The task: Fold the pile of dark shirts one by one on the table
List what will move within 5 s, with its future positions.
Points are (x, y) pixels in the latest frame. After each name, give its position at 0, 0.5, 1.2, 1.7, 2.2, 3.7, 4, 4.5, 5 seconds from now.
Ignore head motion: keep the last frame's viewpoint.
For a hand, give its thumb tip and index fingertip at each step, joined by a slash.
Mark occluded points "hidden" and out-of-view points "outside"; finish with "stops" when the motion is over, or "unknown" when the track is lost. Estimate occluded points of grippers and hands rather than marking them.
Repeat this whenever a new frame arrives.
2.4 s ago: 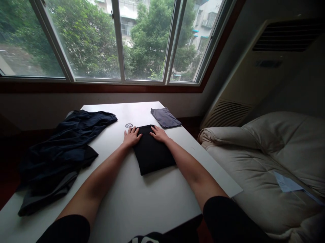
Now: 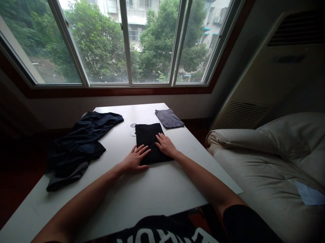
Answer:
left hand: (148, 167)/(152, 151) (149, 167)/(159, 162) (140, 161)/(150, 153) (138, 161)/(148, 151) (138, 161)/(148, 151) (142, 166)/(145, 163) stops
right hand: (156, 143)/(156, 136) (161, 141)/(161, 137) (151, 148)/(151, 140) (148, 149)/(150, 141) (156, 145)/(158, 138) (152, 149)/(152, 141) (154, 146)/(154, 140) stops

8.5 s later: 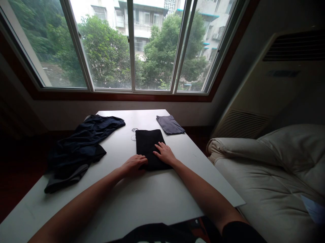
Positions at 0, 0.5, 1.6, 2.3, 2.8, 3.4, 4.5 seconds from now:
black folded shirt: (151, 148) (151, 148) (151, 148) (153, 148) (153, 148) (154, 147) (154, 161)
left hand: (143, 170)/(145, 167) (143, 170)/(145, 167) (144, 170)/(146, 166) (145, 169)/(147, 166) (145, 168)/(147, 165) (145, 169)/(147, 165) (147, 188)/(146, 190)

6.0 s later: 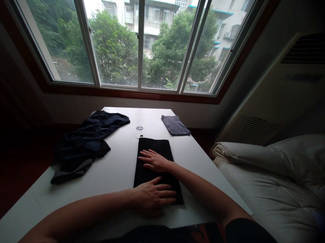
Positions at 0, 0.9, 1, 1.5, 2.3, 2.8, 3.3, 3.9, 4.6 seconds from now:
left hand: (164, 213)/(178, 201) (163, 225)/(179, 203) (163, 225)/(179, 204) (162, 223)/(179, 204) (168, 217)/(180, 200) (169, 215)/(180, 200) (167, 190)/(171, 182) (153, 150)/(152, 142) (148, 139)/(145, 133)
right hand: (144, 166)/(138, 158) (144, 143)/(145, 137) (147, 142)/(147, 138) (150, 163)/(148, 153) (152, 148)/(153, 141) (155, 154)/(156, 145) (157, 149)/(157, 142) (154, 173)/(153, 161) (155, 198)/(149, 177)

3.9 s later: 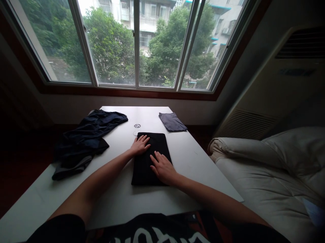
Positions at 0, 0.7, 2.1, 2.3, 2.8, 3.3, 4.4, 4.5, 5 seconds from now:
black folded shirt: (151, 157) (151, 157) (151, 157) (151, 157) (154, 151) (154, 148) (181, 95) (177, 103) (172, 119)
left hand: (150, 145)/(150, 138) (145, 135)/(143, 130) (147, 183)/(155, 175) (148, 182)/(154, 175) (140, 179)/(147, 175) (145, 162)/(145, 165) (173, 96)/(172, 97) (172, 107)/(172, 107) (172, 137)/(172, 131)
right hand: (151, 166)/(150, 156) (151, 188)/(145, 170) (170, 175)/(162, 166) (167, 174)/(158, 165) (161, 168)/(156, 165) (172, 165)/(165, 163) (192, 93)/(192, 91) (189, 106)/(188, 105) (176, 123)/(176, 121)

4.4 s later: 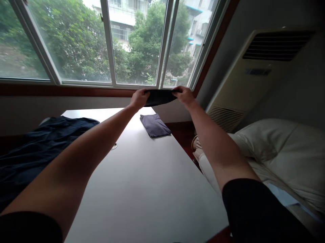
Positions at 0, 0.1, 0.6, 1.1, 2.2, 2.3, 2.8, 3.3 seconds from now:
black folded shirt: (160, 97) (156, 107) (152, 126) (150, 131) stops
navy blue garment: (43, 147) (43, 147) (43, 147) (43, 147) (129, 189) (129, 189) (129, 197) (139, 200)
left hand: (150, 99)/(150, 100) (151, 112)/(151, 111) (153, 149)/(154, 140) (95, 149)/(96, 141) (112, 162)/(114, 154) (105, 158)/(104, 147) (110, 197)/(110, 195) outside
right hand: (174, 94)/(173, 92) (172, 110)/(170, 109) (158, 130)/(158, 127) (149, 138)/(151, 133) (137, 148)/(139, 142) (136, 150)/(138, 143) (145, 140)/(145, 136) (118, 173)/(119, 166)

